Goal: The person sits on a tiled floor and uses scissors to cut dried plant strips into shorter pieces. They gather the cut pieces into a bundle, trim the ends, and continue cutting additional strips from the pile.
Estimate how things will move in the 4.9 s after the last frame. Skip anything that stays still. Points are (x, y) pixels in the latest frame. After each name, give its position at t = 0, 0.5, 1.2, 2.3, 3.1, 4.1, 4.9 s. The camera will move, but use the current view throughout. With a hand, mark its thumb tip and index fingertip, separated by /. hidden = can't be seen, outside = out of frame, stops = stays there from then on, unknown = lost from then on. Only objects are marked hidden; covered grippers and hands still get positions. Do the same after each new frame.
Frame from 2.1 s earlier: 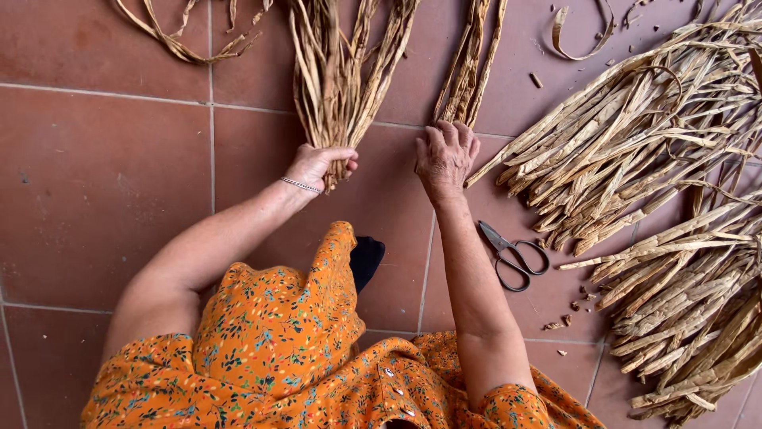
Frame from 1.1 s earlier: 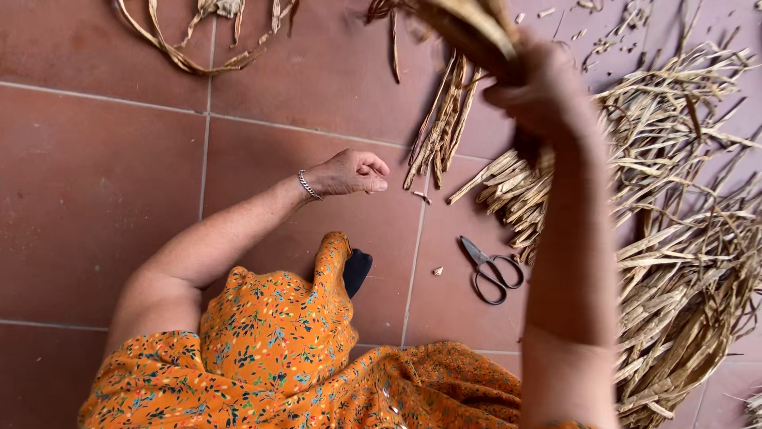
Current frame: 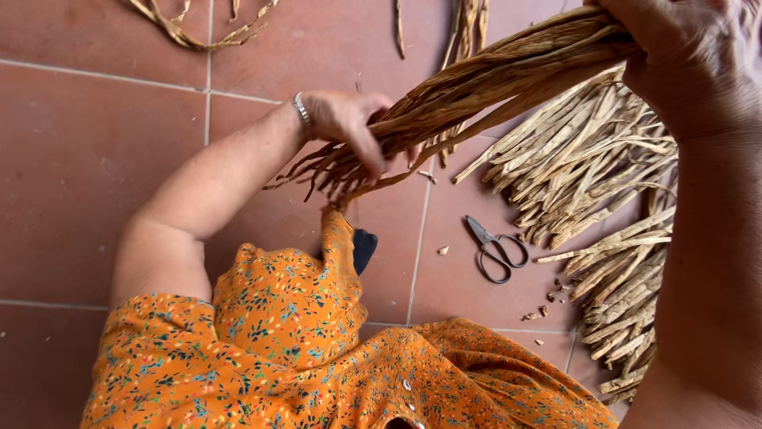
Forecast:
bundle of dried plant strips: (488, 86) (402, 131) (378, 85) (375, 84) stops
black metal scissors: (493, 247) (493, 247) (493, 247) (414, 216) (370, 203) (342, 182) (343, 121)
left hand: (380, 174)/(413, 156) (309, 220)/(316, 216) (299, 176)/(293, 172) (292, 173)/(290, 169) (237, 142)/(229, 123) (286, 169)/(270, 145) (117, 222)/(125, 220)
right hand: (600, 31)/(589, 35) (478, 71)/(473, 81) (487, 254)/(498, 240) (417, 224)/(398, 208) (369, 185)/(360, 201) (328, 169)/(329, 184) (324, 90)/(315, 117)

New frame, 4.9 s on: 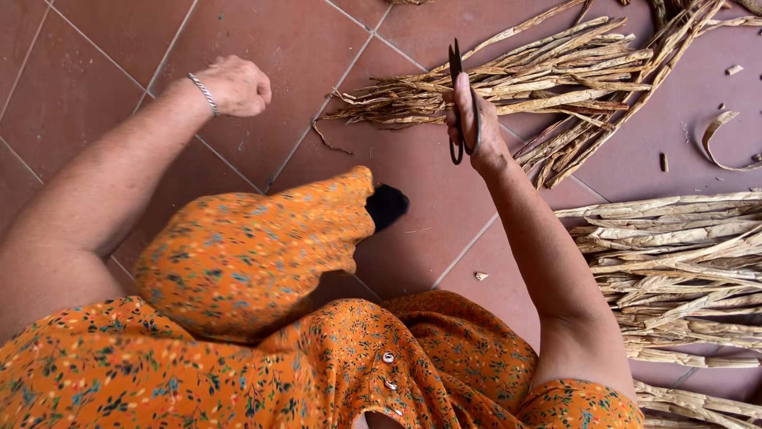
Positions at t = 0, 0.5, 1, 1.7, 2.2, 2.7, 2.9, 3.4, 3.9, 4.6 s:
black metal scissors: (460, 105) (479, 190) (428, 179) (435, 174) (429, 176) (419, 175) (417, 175) (432, 177) (436, 185) (442, 160)
left hand: (258, 100)/(263, 103) (371, 154)/(371, 154) (395, 126)/(394, 128) (391, 143)/(393, 142) (389, 105)/(378, 108) (402, 125)/(408, 128) (396, 130)/(406, 128) (395, 96)/(397, 97) (418, 129)/(412, 130) (419, 122)/(417, 123)
right hand: (462, 76)/(442, 102) (475, 169)/(466, 185) (435, 154)/(416, 175) (442, 147)/(422, 167) (434, 156)/(424, 170) (422, 156)/(414, 167) (420, 154)/(414, 167) (437, 155)/(429, 172) (446, 163)/(431, 179) (457, 132)/(433, 151)

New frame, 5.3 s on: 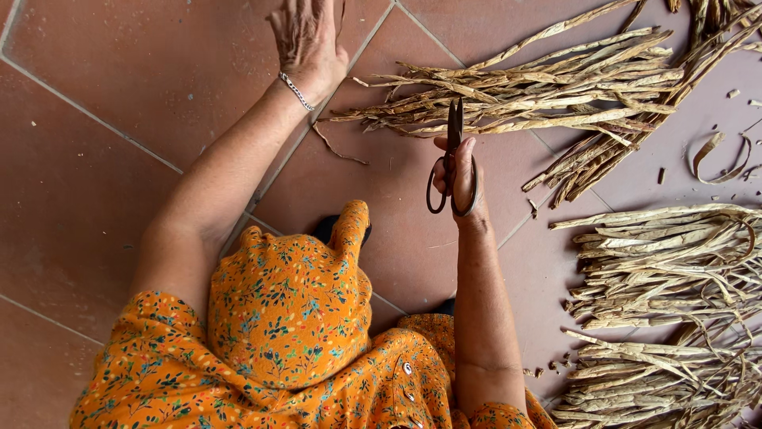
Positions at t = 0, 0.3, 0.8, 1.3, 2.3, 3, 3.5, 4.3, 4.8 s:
black metal scissors: (452, 158) (449, 165) (446, 156) (465, 168) (446, 178) (447, 172) (443, 175) (436, 177) (433, 172)
left hand: (354, 40)/(354, 42) (426, 105)/(417, 104) (423, 111)/(421, 113) (365, 43)/(368, 50) (416, 145)/(412, 144) (388, 106)/(378, 111) (408, 126)/(405, 111) (407, 115)/(412, 111) (415, 126)/(407, 110)
right hand: (473, 138)/(437, 144) (468, 142)/(432, 150) (459, 135)/(431, 143) (484, 152)/(450, 153) (455, 162)/(432, 166) (463, 147)/(430, 158) (459, 159)/(431, 159) (451, 162)/(423, 162) (442, 152)/(417, 157)

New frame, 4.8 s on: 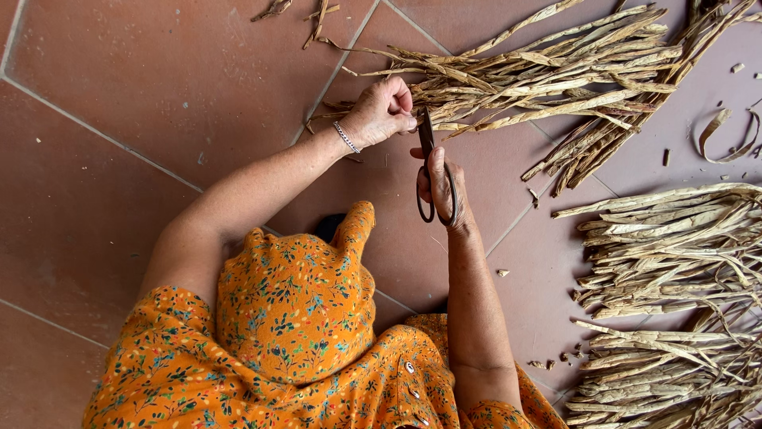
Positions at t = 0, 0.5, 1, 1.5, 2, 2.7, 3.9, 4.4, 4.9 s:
black metal scissors: (432, 167) (443, 164) (433, 175) (415, 168) (427, 170) (418, 192) (411, 183) (413, 191) (408, 182)
right hand: (440, 147)/(416, 153) (455, 141)/(424, 153) (441, 157)/(418, 163) (425, 151)/(399, 155) (439, 146)/(408, 163) (424, 173)/(401, 185) (417, 163)/(396, 177) (418, 171)/(398, 190) (415, 166)/(393, 175)

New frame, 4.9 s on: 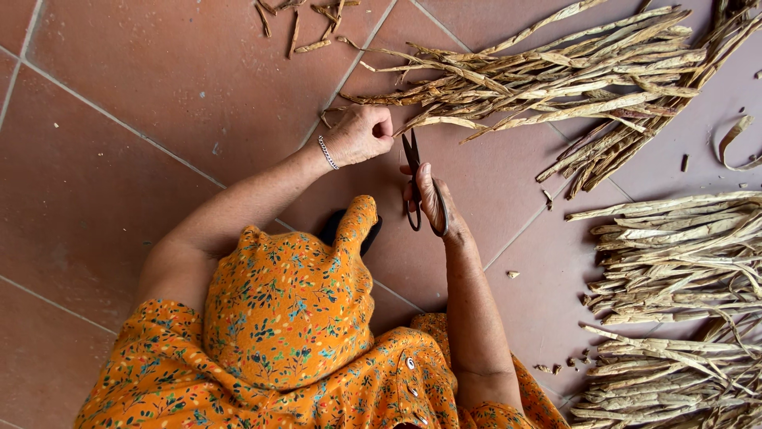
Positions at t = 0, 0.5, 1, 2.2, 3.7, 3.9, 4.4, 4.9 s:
black metal scissors: (418, 180) (418, 175) (420, 170) (416, 158) (403, 132) (400, 135) (416, 167) (407, 178)
left hand: (386, 138)/(382, 136) (385, 134)/(380, 132) (380, 137)/(376, 137) (387, 111)/(384, 110) (370, 88)/(366, 87) (372, 89)/(369, 89) (336, 73)/(335, 62) (356, 116)/(358, 105)
right hand: (426, 164)/(403, 172) (427, 160)/(404, 170) (429, 146)/(403, 164) (427, 137)/(403, 147) (408, 110)/(386, 122) (403, 113)/(382, 127) (423, 142)/(398, 154) (413, 157)/(390, 167)

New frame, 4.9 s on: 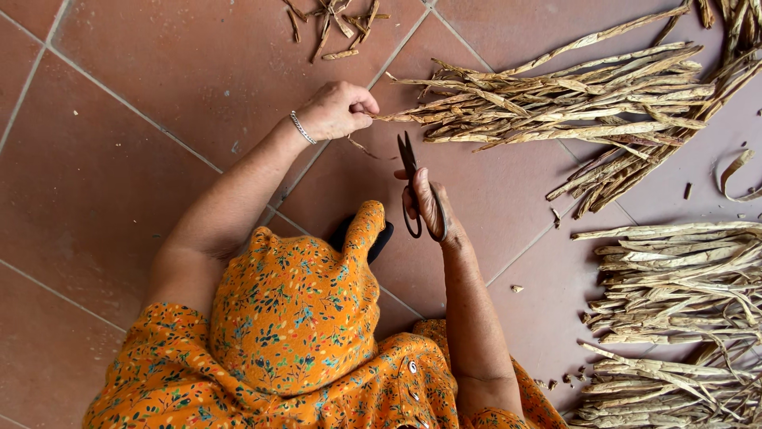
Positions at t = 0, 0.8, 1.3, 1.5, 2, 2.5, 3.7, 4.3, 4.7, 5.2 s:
bundle of dried plant strips: (555, 100) (555, 100) (555, 100) (555, 100) (555, 100) (555, 100) (538, 74) (514, 59) (389, 92) (372, 101)
black metal scissors: (417, 187) (395, 175) (390, 175) (398, 187) (413, 175) (400, 178) (479, 240) (505, 229) (499, 227) (501, 219)
thin curly brown strip end: (366, 150) (373, 155) (349, 149) (336, 134) (294, 81) stops
left hand: (369, 122)/(371, 112) (366, 131)/(365, 106) (342, 122)/(345, 107) (324, 95)/(325, 91) (385, 125)/(381, 126) (360, 114)/(358, 115) (455, 100)/(462, 43) (450, 62)/(442, 35) (310, 121)/(304, 89) (461, 134)/(463, 120)
right hand: (425, 167)/(399, 175) (390, 158)/(382, 164) (380, 161)/(378, 167) (395, 168)/(384, 176) (424, 156)/(398, 166) (392, 156)/(385, 167) (475, 244)/(488, 227) (498, 234)/(510, 217) (491, 222)/(493, 212) (509, 212)/(488, 203)

